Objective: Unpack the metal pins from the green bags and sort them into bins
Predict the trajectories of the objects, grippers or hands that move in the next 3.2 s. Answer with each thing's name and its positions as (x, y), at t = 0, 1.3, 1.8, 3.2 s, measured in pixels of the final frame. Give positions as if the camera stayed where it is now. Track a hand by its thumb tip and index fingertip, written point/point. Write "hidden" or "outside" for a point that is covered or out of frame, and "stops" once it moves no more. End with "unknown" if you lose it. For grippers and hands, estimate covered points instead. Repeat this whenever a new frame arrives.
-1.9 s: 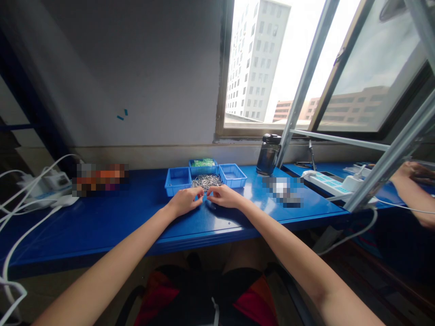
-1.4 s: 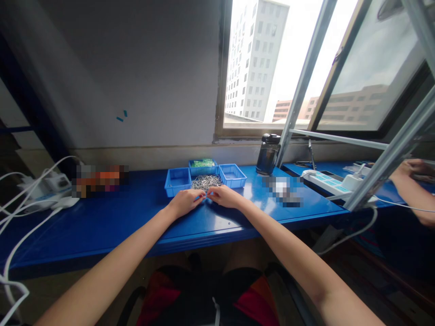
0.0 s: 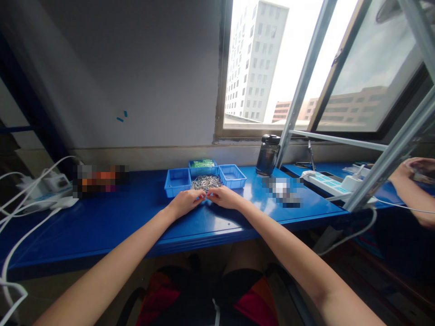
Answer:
left hand: (204, 199)/(206, 198) (203, 197)/(204, 196) (202, 199)/(202, 198) (176, 181)/(174, 182)

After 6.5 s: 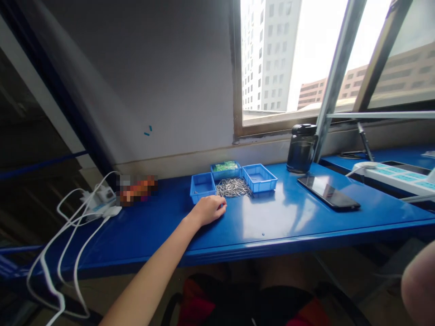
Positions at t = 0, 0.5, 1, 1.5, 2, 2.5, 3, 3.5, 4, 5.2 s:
left hand: (227, 206)/(228, 208) (227, 207)/(228, 209) (229, 201)/(229, 204) (229, 203)/(227, 206) (226, 201)/(229, 198) (230, 199)/(229, 205) (231, 196)/(236, 196) (230, 197)/(232, 201) (228, 201)/(229, 204) (230, 201)/(233, 200)

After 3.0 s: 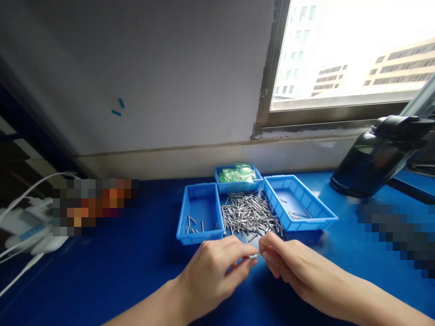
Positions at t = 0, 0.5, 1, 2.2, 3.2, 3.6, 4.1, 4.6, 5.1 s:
left hand: (251, 264)/(260, 260) (246, 258)/(249, 263) (240, 259)/(242, 264) (247, 266)/(251, 265) (242, 256)/(239, 263) (246, 257)/(238, 266) (253, 264)/(255, 263) (248, 264)/(250, 267) (245, 260)/(242, 266)
right hand: (269, 257)/(271, 270) (263, 265)/(257, 263) (268, 256)/(271, 268) (262, 270)/(259, 269) (267, 256)/(266, 262) (268, 254)/(270, 264) (271, 258)/(269, 271) (265, 272)/(263, 272) (268, 255)/(274, 270)

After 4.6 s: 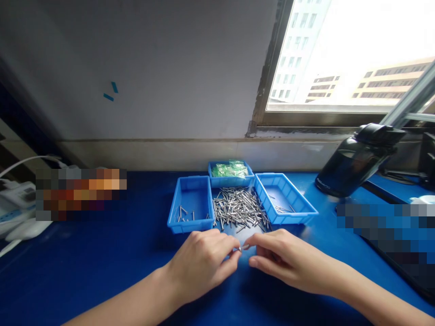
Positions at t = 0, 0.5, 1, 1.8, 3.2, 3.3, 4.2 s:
left hand: (236, 253)/(237, 256) (234, 249)/(230, 255) (230, 247)/(230, 253) (232, 243)/(228, 254) (240, 256)/(245, 256) (240, 256)/(246, 256) (237, 253)/(237, 254)
right hand: (251, 260)/(249, 261) (255, 245)/(259, 259) (255, 246)/(257, 255) (257, 244)/(259, 255) (253, 250)/(252, 263) (253, 249)/(250, 262) (252, 251)/(259, 262)

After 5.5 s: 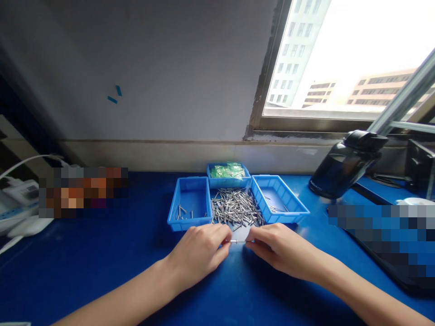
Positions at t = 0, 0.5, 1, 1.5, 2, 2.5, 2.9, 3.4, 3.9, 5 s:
small silver metal pin: (237, 242) (238, 238) (243, 251) (239, 246) (242, 241) (239, 238) (240, 244) (239, 242) (240, 243) (237, 236)
left hand: (227, 242)/(228, 247) (231, 238)/(228, 247) (238, 253)/(244, 253) (235, 250)/(233, 251) (231, 244)/(230, 249) (232, 239)/(231, 245) (236, 246)/(239, 247) (236, 250)/(238, 249) (236, 246)/(237, 245) (230, 239)/(227, 241)
right hand: (251, 243)/(254, 252) (252, 240)/(257, 252) (247, 245)/(252, 260) (246, 247)/(248, 254) (252, 244)/(252, 246) (247, 238)/(251, 249) (244, 244)/(243, 252) (244, 245)/(242, 246) (247, 245)/(244, 246) (249, 239)/(254, 247)

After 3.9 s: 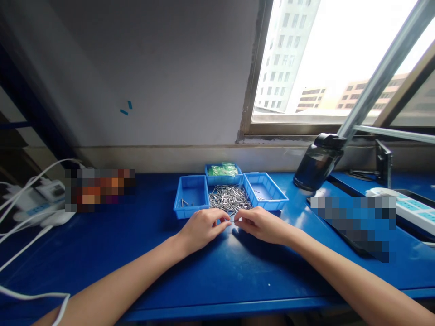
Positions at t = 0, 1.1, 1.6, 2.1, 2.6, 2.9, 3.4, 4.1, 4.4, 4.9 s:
right hand: (238, 223)/(236, 226) (239, 219)/(244, 226) (240, 216)/(246, 226) (240, 225)/(240, 227) (241, 218)/(240, 225) (238, 225)/(239, 228) (234, 225)/(234, 229) (238, 225)/(236, 229) (241, 222)/(240, 224) (243, 224)/(240, 223)

